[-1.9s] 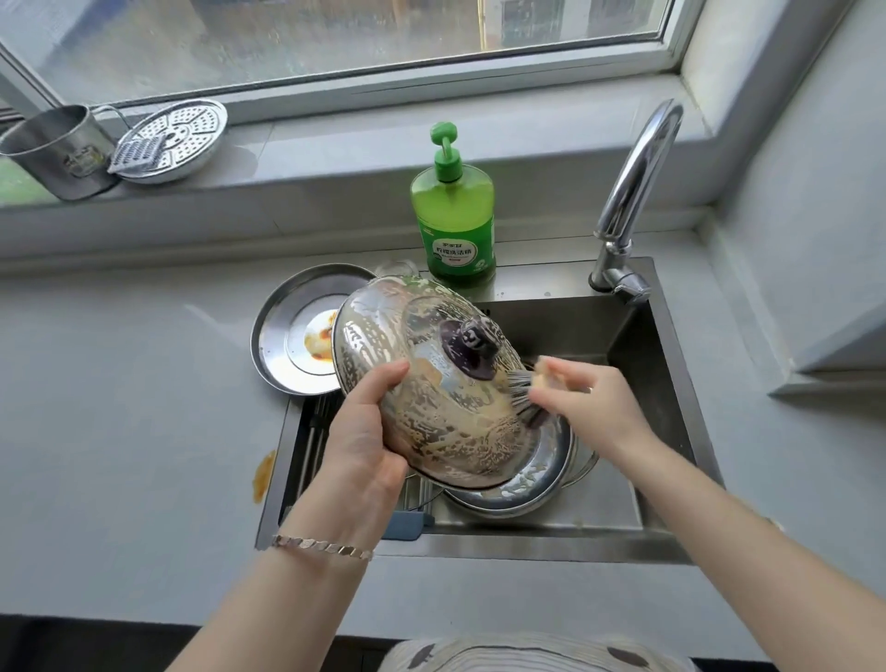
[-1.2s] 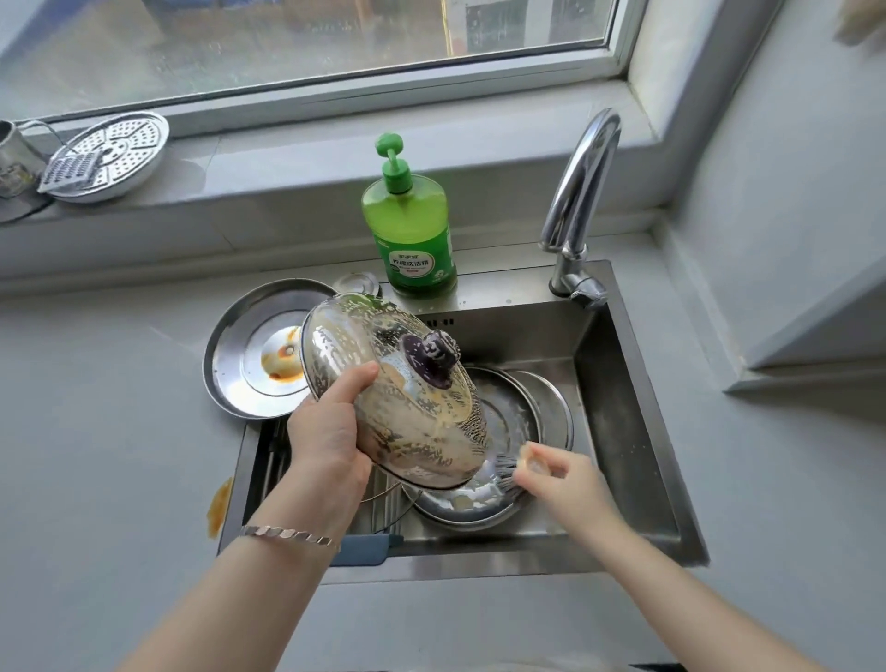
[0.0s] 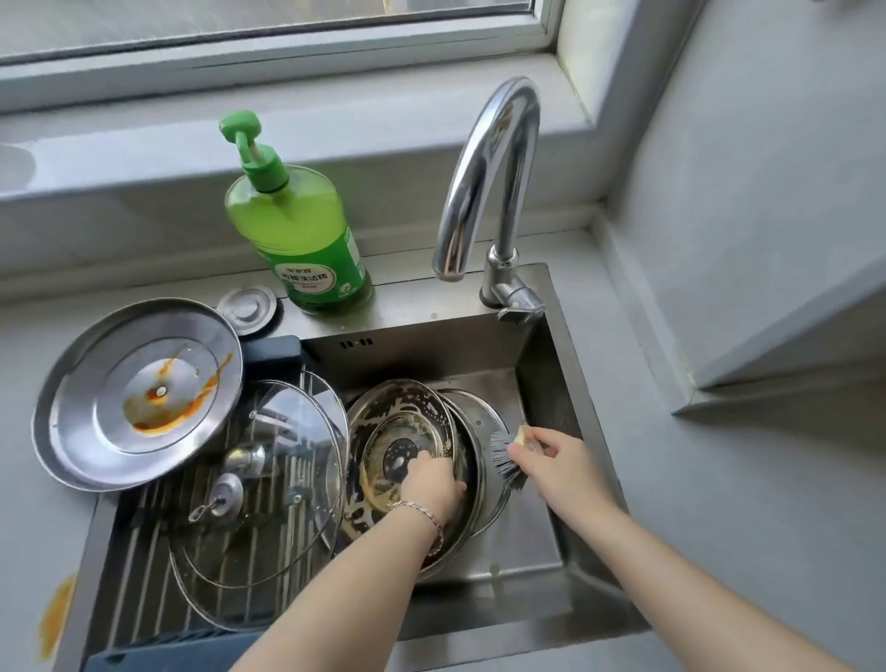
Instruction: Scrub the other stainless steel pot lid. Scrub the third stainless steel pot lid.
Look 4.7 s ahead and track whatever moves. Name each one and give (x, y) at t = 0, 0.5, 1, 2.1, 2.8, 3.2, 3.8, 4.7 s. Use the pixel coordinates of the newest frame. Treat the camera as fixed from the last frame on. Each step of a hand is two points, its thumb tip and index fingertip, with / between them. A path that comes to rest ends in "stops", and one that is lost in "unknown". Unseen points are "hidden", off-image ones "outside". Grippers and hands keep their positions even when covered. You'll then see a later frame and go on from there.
steel pot lid with dark knob: (397, 457) (370, 469) (370, 469) (370, 469) (370, 469) hidden hidden hidden
steel pot lid with white knob: (140, 395) (140, 395) (140, 395) (140, 395) (134, 384) (286, 429) (331, 529) (340, 548)
dish brush with long beige handle: (518, 450) (433, 394) (306, 263) (332, 338) (361, 431) (338, 440) (412, 450) (393, 446)
left hand: (461, 481)/(444, 471) (328, 307)/(344, 280) (269, 121)/(283, 150) (159, 348)/(105, 333) (137, 468)/(134, 432) (210, 567)/(219, 463) outside/(270, 524) outside/(279, 547)
right hand: (507, 443)/(515, 425) (425, 374)/(425, 376) (306, 233)/(277, 253) (325, 305)/(309, 332) (362, 407)/(367, 442) (344, 443)/(337, 425) (427, 460)/(401, 434) (409, 454)/(385, 422)

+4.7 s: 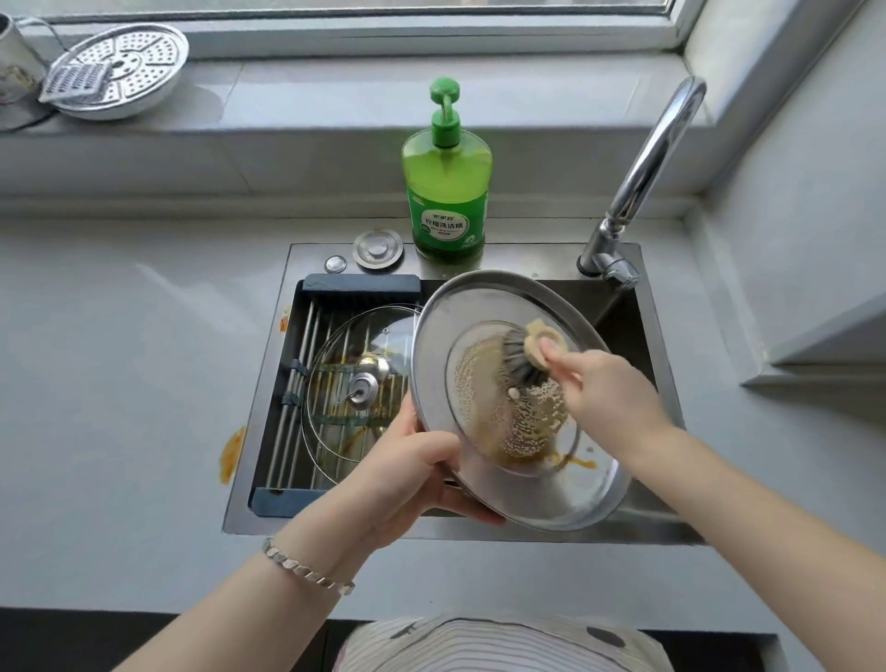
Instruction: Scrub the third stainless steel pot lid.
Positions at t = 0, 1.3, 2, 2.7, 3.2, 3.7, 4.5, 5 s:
steel pot lid with white knob: (518, 399) (543, 421) (493, 377) (485, 348) (489, 360) (479, 382) (522, 421) (536, 454)
dish brush with long beige handle: (537, 351) (463, 341) (459, 451) (498, 419) (488, 404) (541, 380) (561, 343) (443, 345)
left hand: (462, 473)/(475, 392) (454, 479)/(486, 398) (412, 445)/(428, 354) (398, 438)/(404, 359) (407, 427)/(397, 342) (417, 460)/(415, 357) (456, 494)/(465, 390) (453, 490)/(474, 404)
right hand: (553, 356)/(530, 333) (487, 353)/(458, 322) (495, 474)/(450, 451) (523, 437)/(489, 416) (512, 417)/(482, 393) (558, 391)/(533, 367) (574, 353)/(555, 331) (463, 369)/(439, 335)

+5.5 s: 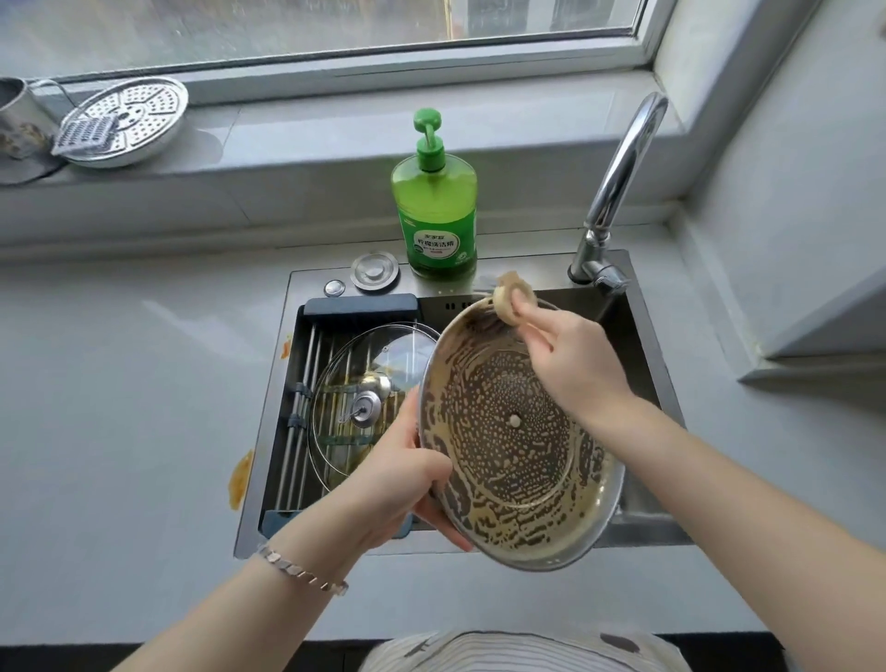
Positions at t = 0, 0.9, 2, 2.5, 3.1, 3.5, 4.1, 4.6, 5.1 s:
steel pot lid with white knob: (518, 430) (486, 388) (510, 442) (485, 404) (453, 343) (494, 367) (510, 350) (498, 397) (509, 419)
dish brush with long beige handle: (512, 301) (635, 452) (471, 317) (570, 311) (481, 401) (630, 376) (642, 295) (558, 312) (554, 321)
left hand: (452, 481)/(466, 382) (410, 423)/(365, 371) (421, 355)/(418, 377) (378, 334)/(381, 373) (352, 350)/(360, 352) (387, 387)/(394, 385) (558, 394)/(556, 401) (523, 367)/(527, 362) (537, 411)/(533, 409)
right hand: (522, 317)/(511, 283) (556, 358)/(560, 350) (496, 345)/(463, 306) (574, 331)/(569, 298) (498, 424)/(481, 383) (571, 372)/(581, 386) (585, 303)/(596, 310) (539, 338)/(566, 274) (535, 347)/(535, 302)

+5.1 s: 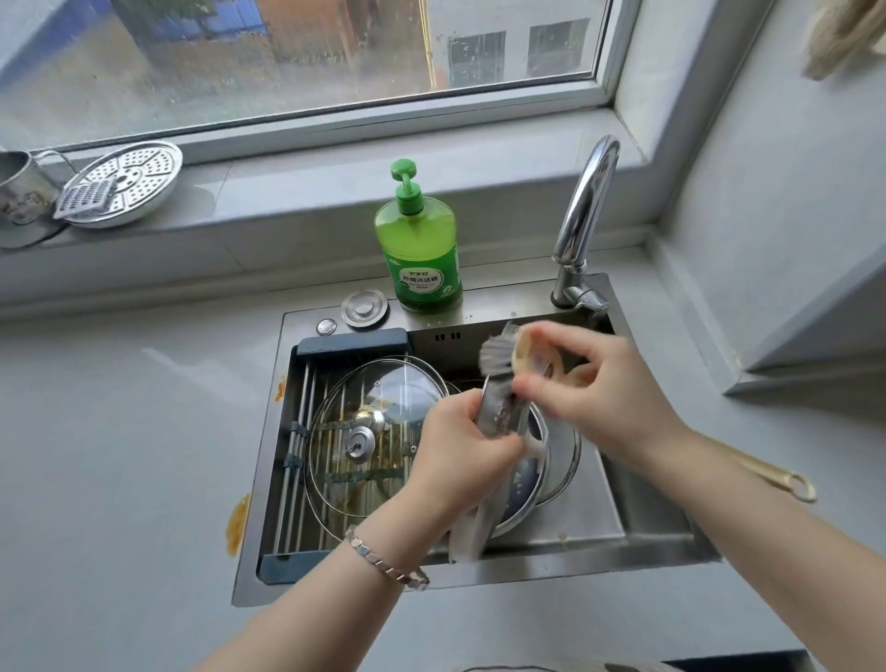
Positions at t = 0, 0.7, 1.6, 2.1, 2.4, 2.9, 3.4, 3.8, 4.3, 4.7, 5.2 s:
steel pot lid with white knob: (491, 450) (488, 449) (475, 444) (437, 392) (450, 412) (434, 397) (434, 407) (415, 388) (394, 372) (411, 396) (454, 465)
dish brush with long beige handle: (525, 355) (502, 389) (473, 381) (457, 436) (467, 404) (476, 418) (500, 418) (474, 423) (509, 409) (548, 422) (530, 391)
left hand: (519, 440)/(514, 439) (473, 373)/(509, 411) (426, 349)/(473, 374) (399, 326)/(441, 337) (405, 329)/(446, 341) (366, 335)/(410, 341) (355, 343)/(401, 350) (328, 337)/(371, 342) (294, 345)/(332, 342) (312, 350)/(347, 355) (373, 368)/(402, 383)
right hand: (508, 381)/(506, 337) (489, 416)/(493, 350) (461, 388)/(463, 327) (447, 469)/(434, 390) (451, 436)/(446, 361) (467, 436)/(467, 374) (483, 426)/(483, 384) (462, 447)/(465, 387) (493, 418)/(508, 366) (542, 419)/(548, 395) (475, 431)/(498, 400)

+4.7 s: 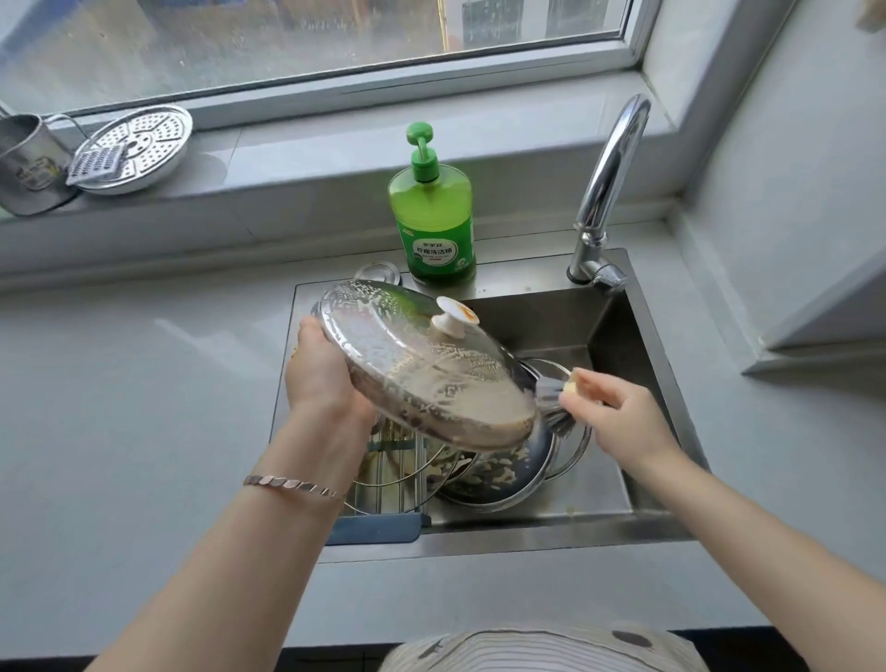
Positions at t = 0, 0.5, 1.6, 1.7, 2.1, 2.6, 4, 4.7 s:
steel pot lid with white knob: (426, 364) (468, 434) (483, 416) (487, 413) (477, 410) (484, 407) (410, 336) (436, 351)
dish brush with long beige handle: (563, 395) (547, 362) (545, 377) (553, 367) (548, 372) (539, 377) (516, 379) (571, 368)
left hand: (327, 315)/(363, 320) (388, 335)/(418, 351) (464, 403)/(457, 382) (464, 397)/(458, 380) (466, 400)/(463, 383) (500, 414)/(511, 411) (391, 308)/(381, 321) (394, 326)/(401, 326)
right hand: (558, 391)/(564, 368) (491, 401)/(514, 371) (540, 349)/(533, 352) (540, 354)/(547, 333) (534, 363)/(541, 351) (529, 376)/(542, 385) (497, 373)/(512, 329) (553, 362)/(569, 327)

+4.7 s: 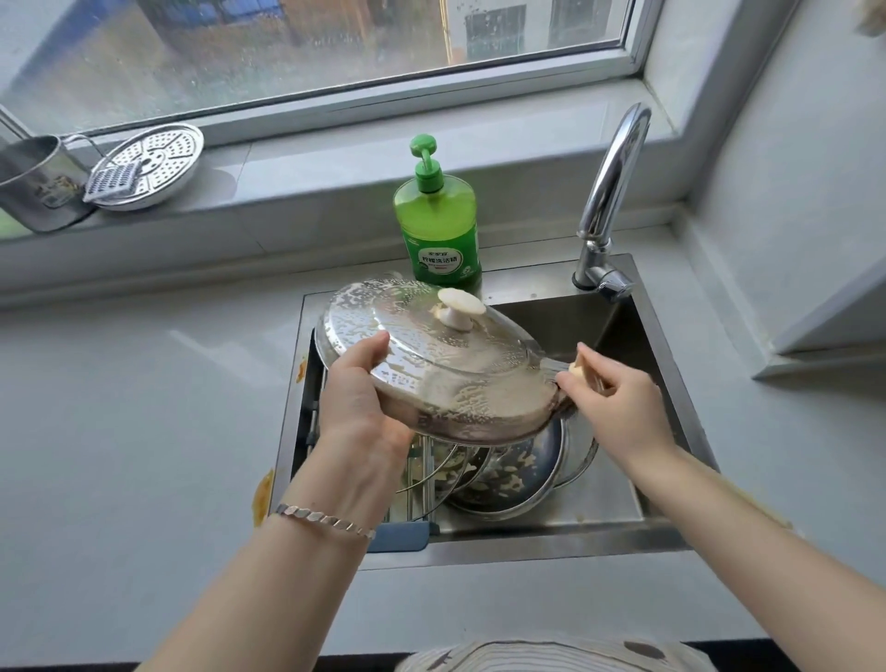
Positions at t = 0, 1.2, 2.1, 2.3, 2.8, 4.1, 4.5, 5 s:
steel pot lid with white knob: (440, 360) (505, 415) (442, 365) (421, 350) (420, 354) (450, 394) (466, 416) (561, 315)
dish brush with long beige handle: (576, 376) (583, 351) (505, 398) (510, 403) (535, 392) (556, 407) (573, 389) (635, 374)
left hand: (399, 336)/(405, 336) (504, 410)/(497, 385) (448, 372)/(432, 365) (430, 361)/(410, 355) (411, 367)/(411, 356) (409, 454)/(434, 422) (407, 468)/(414, 426) (564, 361)/(574, 346)
right hand: (557, 369)/(573, 334) (526, 371)/(550, 360) (500, 393)/(509, 358) (505, 402)/(511, 374) (524, 391)/(529, 351) (552, 406)/(553, 367) (566, 386)/(564, 359) (627, 360)/(631, 355)

